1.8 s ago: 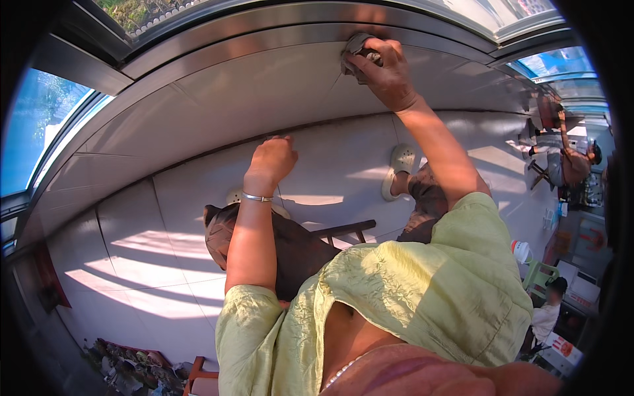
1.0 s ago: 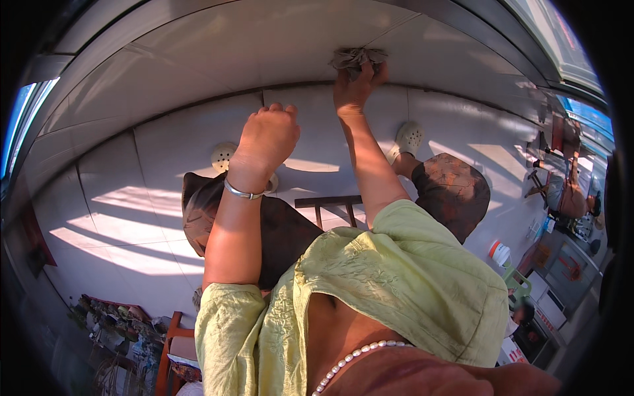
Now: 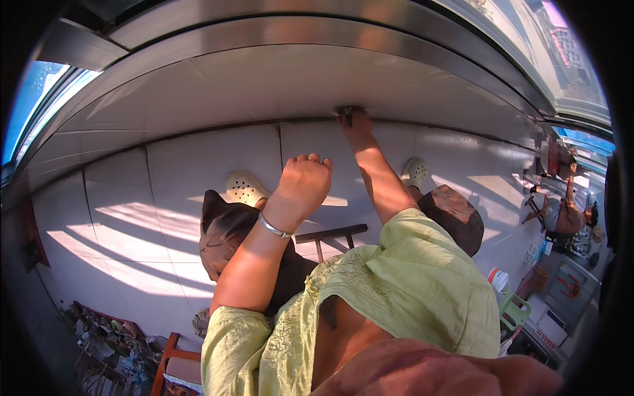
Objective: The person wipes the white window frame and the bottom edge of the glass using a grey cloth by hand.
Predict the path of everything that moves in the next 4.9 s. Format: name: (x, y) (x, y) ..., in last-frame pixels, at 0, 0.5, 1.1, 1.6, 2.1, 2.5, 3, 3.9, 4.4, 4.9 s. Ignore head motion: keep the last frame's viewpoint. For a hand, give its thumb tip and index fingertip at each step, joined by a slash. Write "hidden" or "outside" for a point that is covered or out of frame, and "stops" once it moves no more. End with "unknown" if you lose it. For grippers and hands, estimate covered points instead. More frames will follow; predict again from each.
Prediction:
grey cloth: (347, 113) (452, 74) (145, 55) (470, 83) (333, 166) (334, 182) (326, 180) (225, 138) (287, 29) (177, 53)
small wooden folding stool: (331, 237) (331, 237) (331, 237) (331, 237) (304, 242) (289, 247) (259, 245) (249, 252) stops
left hand: (324, 179)/(320, 169) (323, 181)/(320, 172) (287, 178)/(282, 168) (288, 170)/(284, 160) (315, 280)/(322, 273) (283, 281)/(287, 276) (246, 269)/(251, 264) (231, 243)/(230, 233) (237, 217)/(236, 207) (233, 211)/(232, 209)
right hand: (353, 106)/(351, 101) (453, 71)/(456, 67) (169, 63)/(139, 62) (469, 90)/(482, 77) (335, 161)/(331, 144) (327, 180)/(320, 167) (337, 178)/(334, 167) (236, 150)/(216, 129) (294, 52)/(263, 36) (191, 57)/(182, 22)

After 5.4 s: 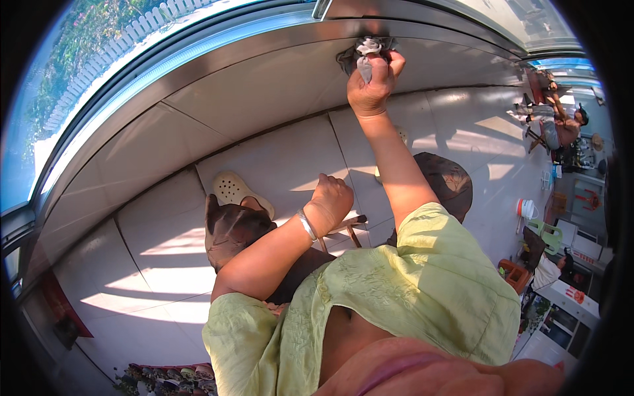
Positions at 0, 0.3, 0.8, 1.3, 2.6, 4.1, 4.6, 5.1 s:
grey cloth: (365, 55) (327, 97) (308, 125) (313, 115) (195, 91) outside hidden hidden
left hand: (337, 198)/(336, 197) (328, 202)/(328, 195) (333, 203)/(329, 185) (331, 198)/(326, 186) (322, 156)/(322, 156) (314, 158)/(315, 158) (309, 163)/(307, 157) (308, 164)/(305, 159)
right hand: (355, 60)/(366, 54) (323, 100)/(331, 94) (306, 115)/(310, 113) (313, 109)/(311, 104) (225, 91)/(205, 84) outside unknown

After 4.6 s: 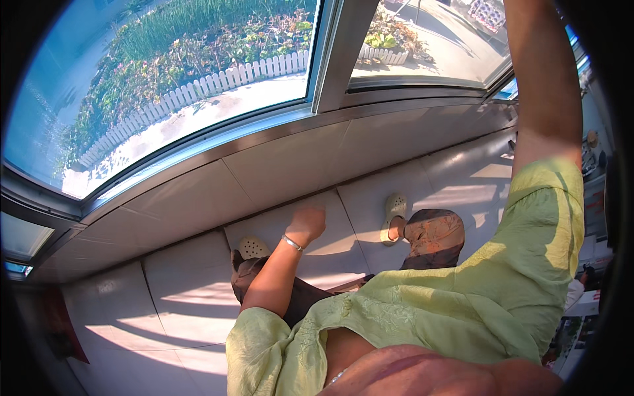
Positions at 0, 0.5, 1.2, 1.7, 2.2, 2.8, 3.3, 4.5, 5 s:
grey cloth: hidden hidden hidden (387, 11) outside (360, 77) (326, 118) (214, 155) (87, 212)
left hand: (319, 222)/(318, 218) (319, 224)/(316, 221) (317, 223)/(313, 218) (319, 225)/(315, 223) (316, 224)/(309, 221) (316, 222)/(314, 219) (320, 223)/(317, 219) (231, 155)/(210, 159) (95, 208)/(89, 216)

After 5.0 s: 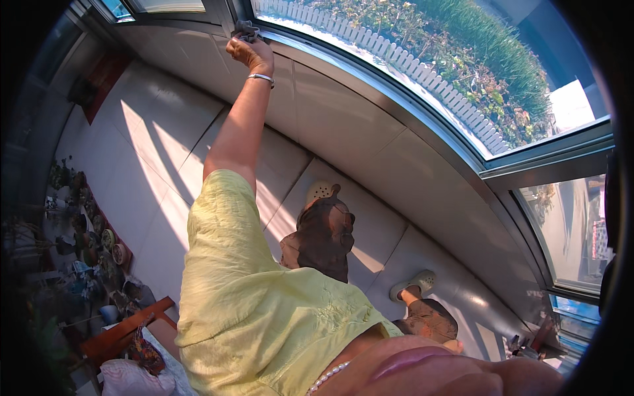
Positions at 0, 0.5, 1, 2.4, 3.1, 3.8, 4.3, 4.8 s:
grey cloth: (245, 33) (285, 51) (372, 101) (384, 131) (344, 177) (365, 165) (432, 142) (471, 200)
left hand: (254, 38)/(242, 37) (292, 56)/(281, 51) (372, 111)/(373, 98) (382, 136)/(379, 129) (346, 175)/(345, 174) (362, 161)/(358, 159) (434, 149)/(431, 147) (458, 197)/(470, 198)
right hand: (457, 340)/(457, 339) (461, 333)/(460, 333) (459, 327)/(461, 325) (457, 327)/(461, 324) (465, 323)/(466, 320) (462, 320)/(463, 318) stops

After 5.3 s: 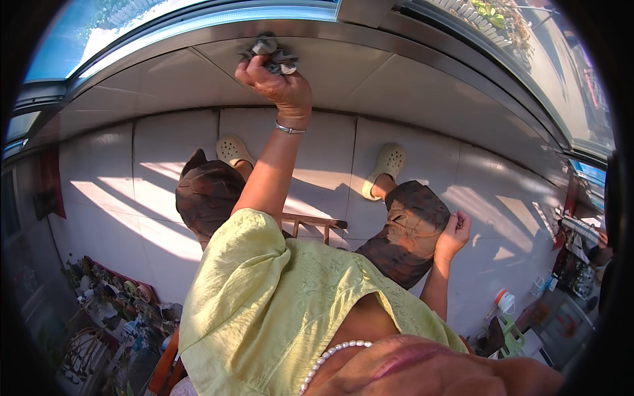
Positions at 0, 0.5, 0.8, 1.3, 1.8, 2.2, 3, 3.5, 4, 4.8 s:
grey cloth: (271, 55) (357, 70) (327, 99) (323, 115) (317, 68) (298, 66) (287, 109) (272, 50) (206, 39) (102, 89)
left hand: (281, 60)/(269, 54) (352, 80)/(361, 78) (326, 103)/(325, 98) (317, 110)/(318, 108) (312, 68)/(304, 65) (298, 69)/(290, 70) (277, 105)/(277, 102) (272, 45)/(262, 45) (196, 35)/(189, 44) (105, 85)/(102, 89)
right hand: (456, 214)/(458, 211) (459, 214)/(459, 212) (461, 216)/(460, 215) (463, 215)/(461, 213) (456, 210)/(455, 208) (458, 213)/(458, 211) (458, 214)/(457, 213) (452, 206)/(454, 203) (408, 174)/(414, 166) (338, 162)/(341, 156)

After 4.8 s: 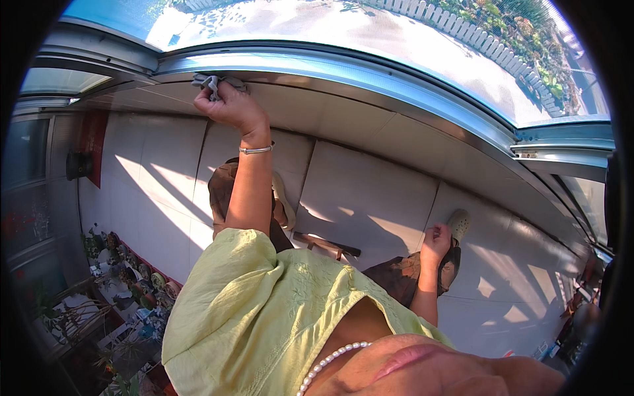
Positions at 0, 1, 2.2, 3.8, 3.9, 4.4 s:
grey cloth: (215, 86) (190, 81) (213, 75) (390, 107) (377, 122) (349, 147)
left hand: (222, 83)/(215, 86) (188, 87)/(182, 83) (216, 82)/(211, 76) (192, 140)/(192, 130) (185, 143)/(185, 134) (169, 142)/(171, 135)
right hand: (431, 228)/(434, 223) (340, 203)/(344, 193) (309, 203)/(312, 196) (368, 106)/(388, 109) (362, 121)/(377, 123) (345, 145)/(352, 147)

